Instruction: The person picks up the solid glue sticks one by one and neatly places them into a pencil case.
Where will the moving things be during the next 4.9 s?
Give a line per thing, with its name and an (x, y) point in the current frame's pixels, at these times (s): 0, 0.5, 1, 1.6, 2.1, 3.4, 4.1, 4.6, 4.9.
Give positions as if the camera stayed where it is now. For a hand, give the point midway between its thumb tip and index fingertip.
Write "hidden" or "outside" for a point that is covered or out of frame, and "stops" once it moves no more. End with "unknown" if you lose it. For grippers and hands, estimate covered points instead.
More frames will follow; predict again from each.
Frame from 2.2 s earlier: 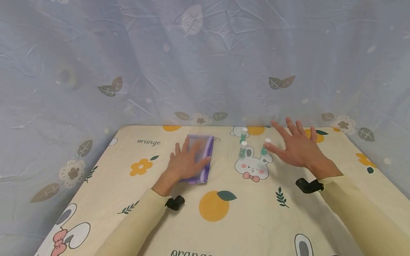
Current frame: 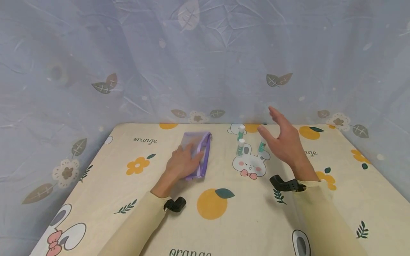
right hand: (263, 117) (258, 118) (253, 122) (250, 125) (250, 125) (245, 131) (244, 133) (243, 135) unknown

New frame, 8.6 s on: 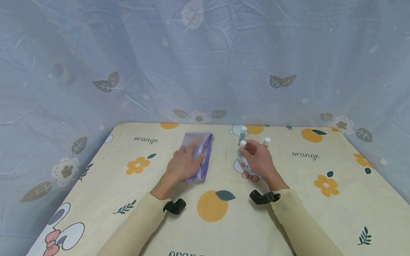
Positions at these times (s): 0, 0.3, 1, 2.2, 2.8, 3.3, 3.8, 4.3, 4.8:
green glue stick with white cap: (242, 149) (241, 148) hidden (240, 148) (240, 147) (238, 147) (236, 147) (234, 147) (232, 147)

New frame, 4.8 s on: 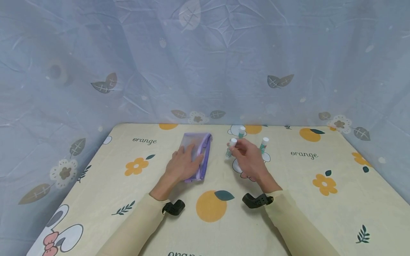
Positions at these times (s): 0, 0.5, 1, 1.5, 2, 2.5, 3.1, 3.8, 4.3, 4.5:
green glue stick with white cap: (231, 147) (229, 148) (227, 148) (223, 149) (223, 149) (223, 149) (221, 148) (218, 147) (214, 147) (213, 146)
right hand: (229, 145) (227, 145) (225, 146) (222, 147) (221, 147) (221, 147) (219, 146) (216, 145) (213, 145) (212, 144)

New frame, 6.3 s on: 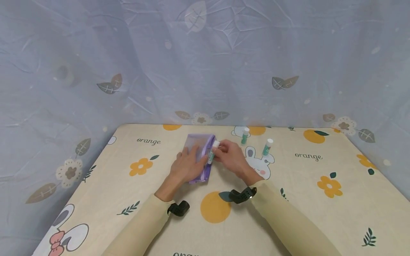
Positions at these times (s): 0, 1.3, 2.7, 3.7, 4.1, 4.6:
green glue stick with white cap: (213, 151) (211, 155) (209, 154) (192, 150) stops

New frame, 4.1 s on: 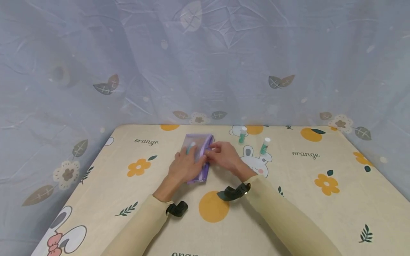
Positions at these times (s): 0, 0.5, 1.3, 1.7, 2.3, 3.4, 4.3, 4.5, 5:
right hand: (207, 149) (207, 148) (215, 144) (219, 143) (223, 142) (239, 136) (249, 135) (251, 134) (257, 129)

